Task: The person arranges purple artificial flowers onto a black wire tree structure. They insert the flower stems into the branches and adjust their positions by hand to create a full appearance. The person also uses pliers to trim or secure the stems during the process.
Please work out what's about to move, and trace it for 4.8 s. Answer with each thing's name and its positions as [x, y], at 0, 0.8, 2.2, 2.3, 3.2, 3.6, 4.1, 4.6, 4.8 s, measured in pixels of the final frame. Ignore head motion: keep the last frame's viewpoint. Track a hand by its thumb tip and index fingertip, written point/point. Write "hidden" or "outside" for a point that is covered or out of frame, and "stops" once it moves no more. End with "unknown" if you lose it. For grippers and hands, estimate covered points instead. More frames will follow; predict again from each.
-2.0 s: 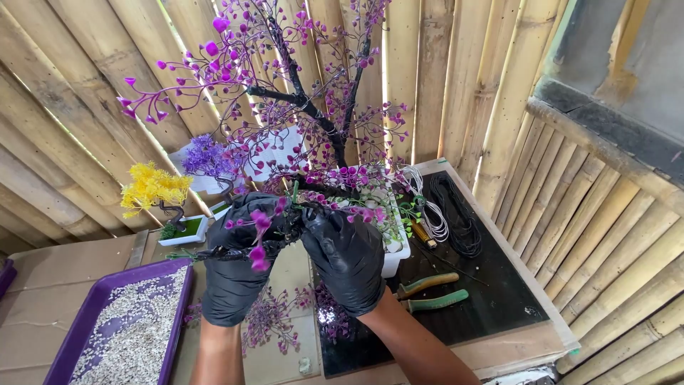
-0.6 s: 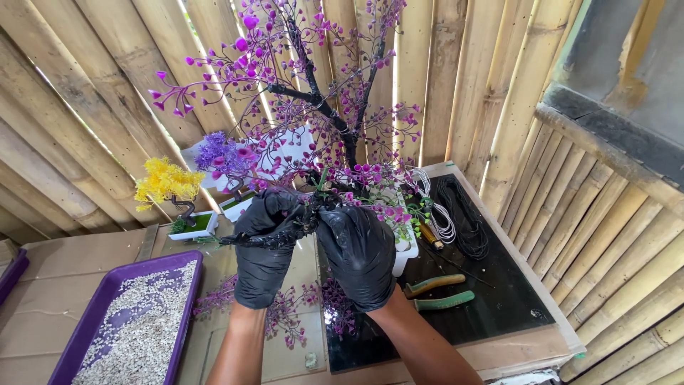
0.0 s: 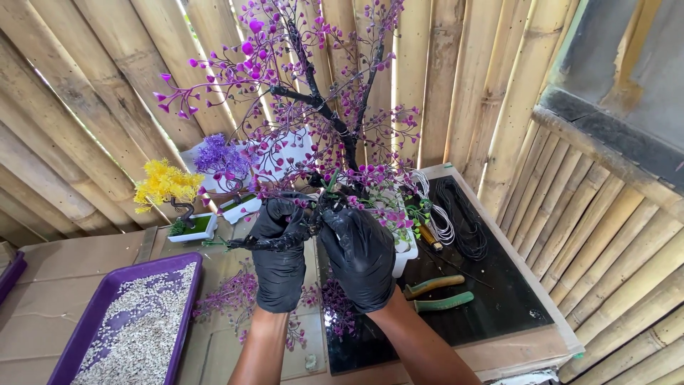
purple flower sprig: [265, 192] [235, 234] [257, 272] stops
purple flower sprig: [338, 306] [338, 306] [338, 306] [338, 306] [321, 324] [313, 311] [311, 312] [341, 301] [358, 315]
left hand: [311, 222]/[297, 201] [304, 225]/[287, 200] [278, 317]/[271, 296] [300, 339]/[291, 306] [319, 319]/[321, 313] [306, 316]/[311, 308] [304, 312]/[309, 309] [287, 304]/[280, 291] [307, 322]/[287, 287]
right hand: [316, 217]/[333, 202] [312, 222]/[321, 212] [323, 332]/[317, 311] [317, 340]/[311, 316] [336, 299]/[329, 293] [315, 309]/[315, 302] [308, 316]/[302, 311] [371, 291]/[373, 290] [379, 289]/[385, 269]

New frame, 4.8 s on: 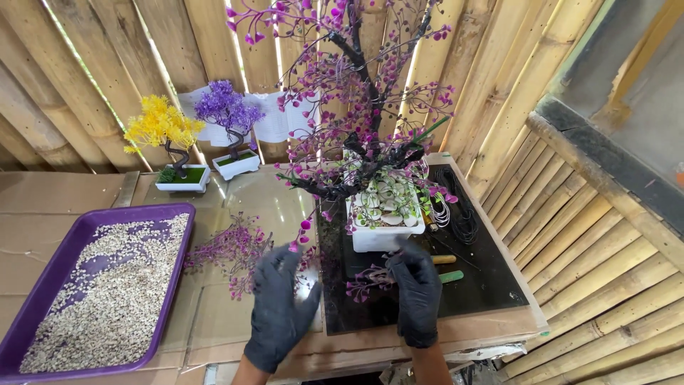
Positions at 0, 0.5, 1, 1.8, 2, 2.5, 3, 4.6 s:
purple flower sprig: [370, 281] [365, 303] [411, 268] [465, 283] [491, 282] [474, 243] [412, 230] [221, 287]
left hand: [317, 284]/[302, 248] [352, 318]/[363, 295] [338, 219]/[334, 216] [348, 267]/[362, 238] [263, 318]/[302, 298] [268, 196]/[266, 161] [306, 198]/[316, 177] [276, 290]/[257, 286]
right hand: [393, 260]/[401, 241] [368, 294]/[365, 281] [396, 279]/[395, 273] [414, 273]/[416, 268] [426, 266]/[429, 261] [401, 223]/[398, 206] [361, 207]/[350, 187] [280, 321]/[286, 301]

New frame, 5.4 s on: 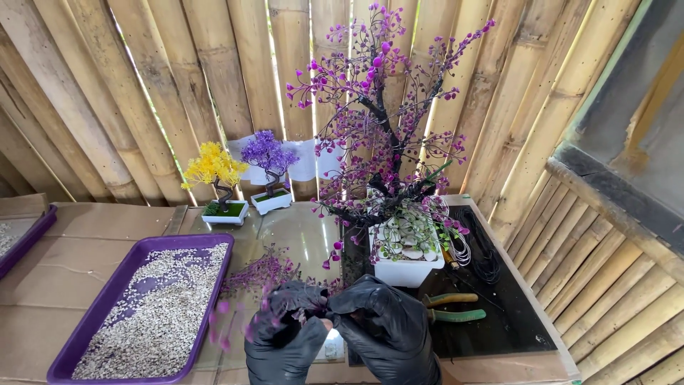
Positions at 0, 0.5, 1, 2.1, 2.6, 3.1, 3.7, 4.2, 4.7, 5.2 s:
purple flower sprig: [256, 319] [256, 310] [281, 340] [289, 249] [290, 252] [291, 255] [293, 261] [296, 255] [292, 253] [294, 213]
left hand: [321, 320]/[306, 300] [300, 316]/[285, 268] [315, 328]/[323, 313] [338, 232]/[328, 221] [334, 229]/[325, 220] [337, 236]/[325, 223] [339, 233]/[323, 226] [340, 230]/[326, 222] [336, 228]/[324, 220] [274, 246]/[255, 221]
right hand: [332, 308]/[337, 300] [328, 307]/[337, 296] [333, 315]/[344, 310] [362, 228]/[360, 209] [359, 224]/[359, 210] [358, 225]/[359, 213] [359, 226]/[357, 215] [360, 223]/[357, 212] [361, 223]/[357, 211] [344, 296]/[345, 288]

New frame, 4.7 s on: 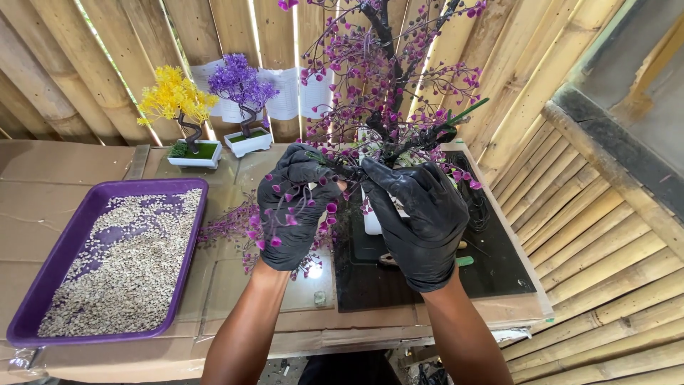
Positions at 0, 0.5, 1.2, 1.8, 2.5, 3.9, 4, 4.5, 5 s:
purple flower sprig: [282, 211] [281, 160] stops
purple flower sprig: hidden [288, 254] [303, 256] [310, 254] [279, 235] [216, 190] [219, 188] stops
left hand: [336, 181]/[322, 171] [259, 201]/[235, 170] [294, 285]/[289, 255] [305, 281]/[309, 255] [298, 281]/[288, 261] [290, 170]/[268, 166] [290, 165]/[269, 169] [288, 160]/[282, 174] [283, 164]/[270, 181]
right hand: [370, 177]/[368, 163] [344, 258]/[346, 250] [323, 271]/[321, 273] [327, 237]/[303, 223] [312, 219]/[314, 209] [359, 185]/[364, 152] [351, 180]/[349, 144] [349, 163]/[337, 146] [346, 162]/[333, 145]

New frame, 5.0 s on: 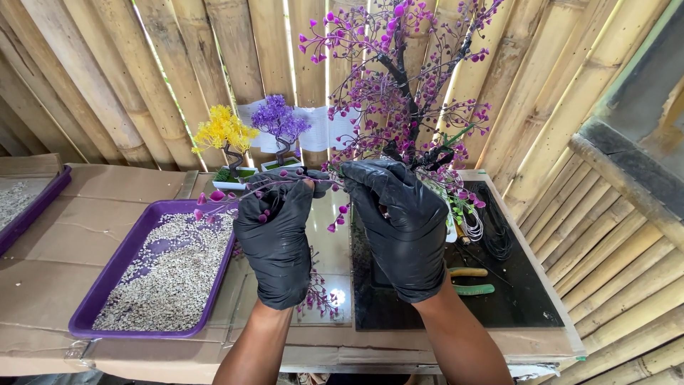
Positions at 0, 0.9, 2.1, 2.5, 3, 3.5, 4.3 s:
purple flower sprig: [259, 201] [262, 202] [275, 196] [272, 200] [268, 220] stops
purple flower sprig: [320, 295] [320, 295] [320, 295] [320, 295] [320, 295] [307, 292] [343, 275]
left hand: [308, 182]/[296, 195] [327, 186]/[320, 191] [331, 184]/[332, 186] [331, 189]/[328, 185] [266, 266]/[258, 244] [309, 306]/[306, 280] [317, 285]/[317, 273]
right hand: [356, 180]/[346, 166] [352, 182]/[347, 170] [358, 185]/[356, 170] [366, 188]/[359, 167] [322, 306]/[319, 287] [327, 296]/[324, 297] [370, 281]/[367, 271]

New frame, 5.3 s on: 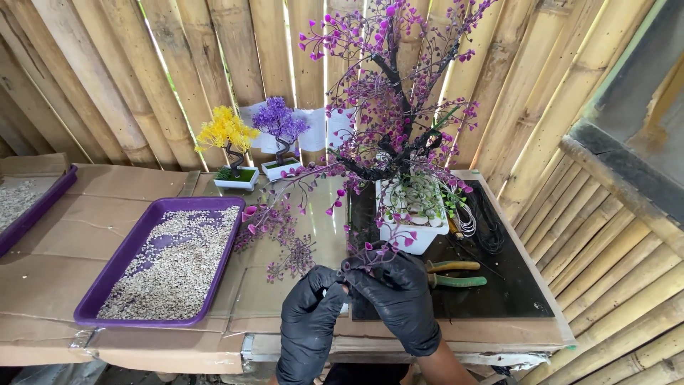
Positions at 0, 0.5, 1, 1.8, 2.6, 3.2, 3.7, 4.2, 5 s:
purple flower sprig: [379, 246] [381, 67] [339, 62] [311, 79] [341, 81] [310, 78] [302, 90] stops
left hand: [339, 288]/[335, 275] [292, 226]/[288, 206] [321, 179]/[307, 142] [344, 160]/[319, 133] [335, 155]/[320, 131] [312, 184]/[293, 152] [275, 270]/[273, 247] [285, 279]/[275, 259] [296, 273]/[301, 239]
right hand: [349, 270]/[349, 258] [362, 140]/[361, 140] [346, 121]/[344, 130] [344, 125]/[350, 136] [347, 133]/[354, 142] [342, 139]/[348, 134] [320, 291]/[321, 284] [326, 278]/[327, 284] [346, 271]/[342, 266]

